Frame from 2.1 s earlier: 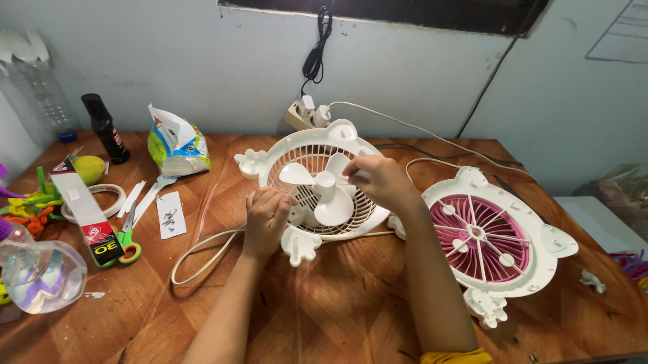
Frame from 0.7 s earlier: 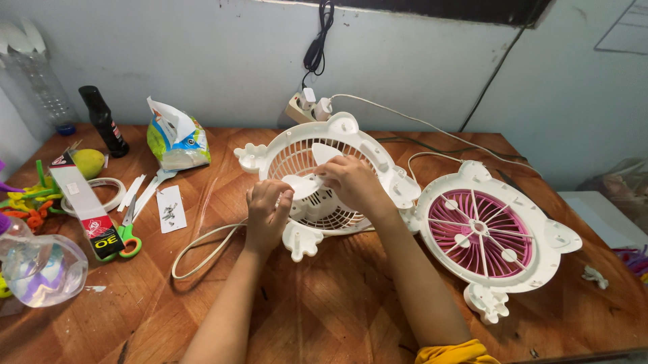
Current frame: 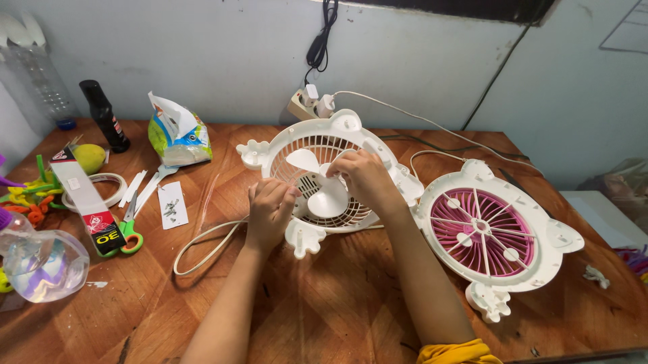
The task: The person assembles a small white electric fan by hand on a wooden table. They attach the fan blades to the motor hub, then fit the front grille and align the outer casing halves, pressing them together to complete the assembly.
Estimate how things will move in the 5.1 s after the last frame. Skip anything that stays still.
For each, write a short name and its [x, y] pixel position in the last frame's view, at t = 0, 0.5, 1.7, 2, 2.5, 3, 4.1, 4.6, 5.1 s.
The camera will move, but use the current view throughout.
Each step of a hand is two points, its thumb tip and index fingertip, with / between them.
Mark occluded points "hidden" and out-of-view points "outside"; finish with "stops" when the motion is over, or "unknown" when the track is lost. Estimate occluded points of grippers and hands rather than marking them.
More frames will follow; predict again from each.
right hand: [343, 175]/[332, 175] [332, 188]/[327, 185] [325, 190]/[324, 187] [321, 194]/[317, 192] [315, 213]/[311, 210] [327, 195]/[325, 194] [328, 207]/[325, 206] [342, 187]/[339, 184] [343, 200]/[339, 201]

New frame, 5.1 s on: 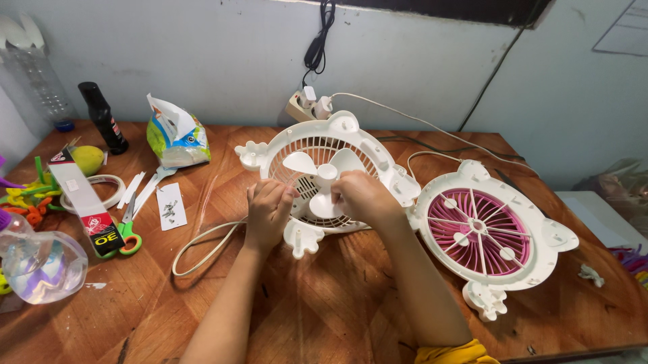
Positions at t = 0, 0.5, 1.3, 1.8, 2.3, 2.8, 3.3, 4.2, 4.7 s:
right hand: [342, 201]/[337, 201] [338, 181]/[335, 177] [334, 210]/[329, 206] [339, 178]/[335, 177] [335, 191]/[331, 193] [341, 179]/[337, 177] [337, 195]/[333, 194] [338, 189]/[334, 188] [338, 165]/[338, 160]

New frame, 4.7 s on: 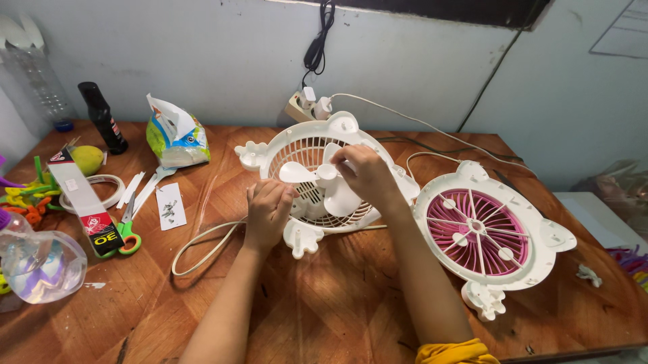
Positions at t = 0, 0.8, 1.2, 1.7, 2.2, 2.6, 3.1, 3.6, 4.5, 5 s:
small white tissue wad: [335, 165] [338, 159] [326, 171] [327, 181] [344, 161] [332, 170] [331, 181] [330, 172] [328, 179] [326, 174]
right hand: [337, 166]/[338, 161] [342, 161]/[341, 156] [333, 169]/[329, 164] [330, 176]/[328, 176] [348, 159]/[346, 156] [336, 166]/[331, 162] [334, 177]/[330, 177] [334, 168]/[328, 163] [335, 178]/[327, 178] [331, 170]/[324, 168]

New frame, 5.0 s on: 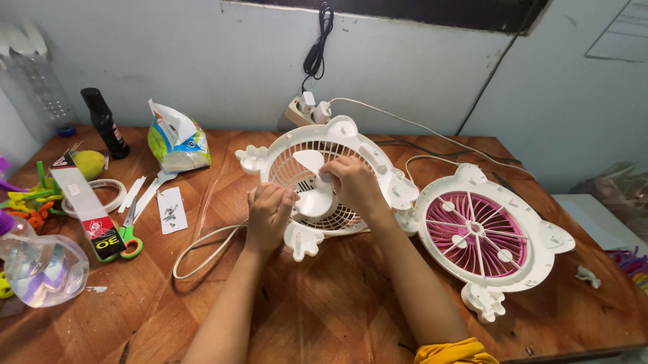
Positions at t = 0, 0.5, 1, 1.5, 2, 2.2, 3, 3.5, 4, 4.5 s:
small white tissue wad: [325, 177] [325, 179] [316, 196] [323, 184] [329, 172] [327, 175] [320, 179] [320, 183] [320, 187] [320, 192]
right hand: [330, 173]/[324, 171] [330, 181]/[326, 180] [321, 196]/[317, 195] [320, 216]/[318, 215] [334, 169]/[332, 167] [330, 172]/[327, 168] [323, 181]/[321, 175] [328, 182]/[322, 177] [334, 193]/[329, 192] [324, 193]/[319, 188]

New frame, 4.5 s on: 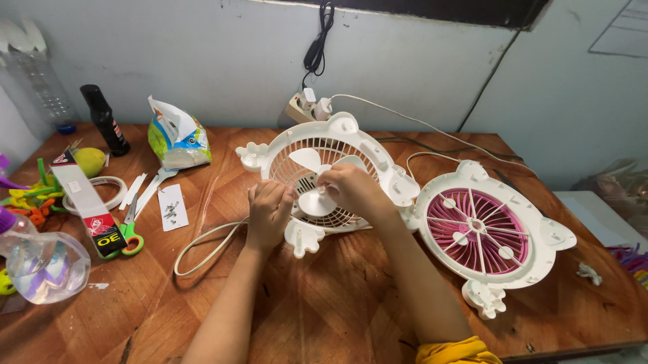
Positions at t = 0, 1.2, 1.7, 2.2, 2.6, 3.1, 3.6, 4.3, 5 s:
small white tissue wad: [321, 189] hidden [346, 161] [327, 172] [327, 181] [337, 170] [335, 182] [335, 179] [335, 188]
right hand: [325, 190]/[319, 185] [326, 198]/[322, 197] [350, 164]/[347, 159] [332, 169]/[322, 164] [334, 177]/[324, 177] [340, 169]/[335, 165] [338, 182]/[335, 179] [338, 178]/[334, 174] [337, 193]/[342, 185]

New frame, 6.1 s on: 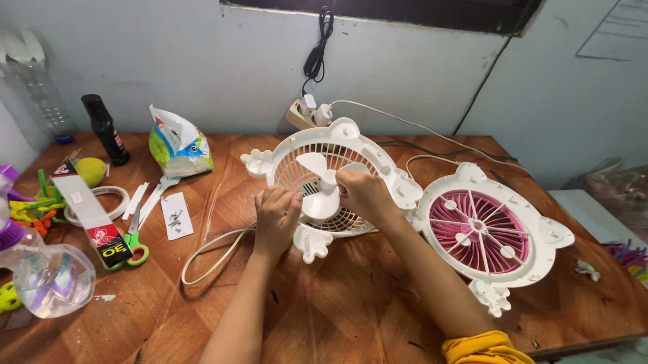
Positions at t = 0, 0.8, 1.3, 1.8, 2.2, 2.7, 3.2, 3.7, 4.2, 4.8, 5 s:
small white tissue wad: hidden [357, 170] [337, 191] [347, 185] [341, 195] [345, 184] [349, 173] [353, 162] [341, 171] [352, 165] [351, 162]
left hand: [299, 197]/[299, 202] [299, 197]/[299, 201] [304, 198]/[303, 197] [312, 210]/[306, 200] stops
right hand: [341, 193]/[346, 188] [354, 172]/[359, 170] [333, 192]/[336, 185] [347, 187]/[346, 179] [337, 200]/[341, 191] [332, 196]/[345, 188] [338, 189]/[350, 188] [359, 163]/[362, 157] [349, 173]/[346, 164] [359, 170]/[355, 162] [355, 166]/[349, 157]

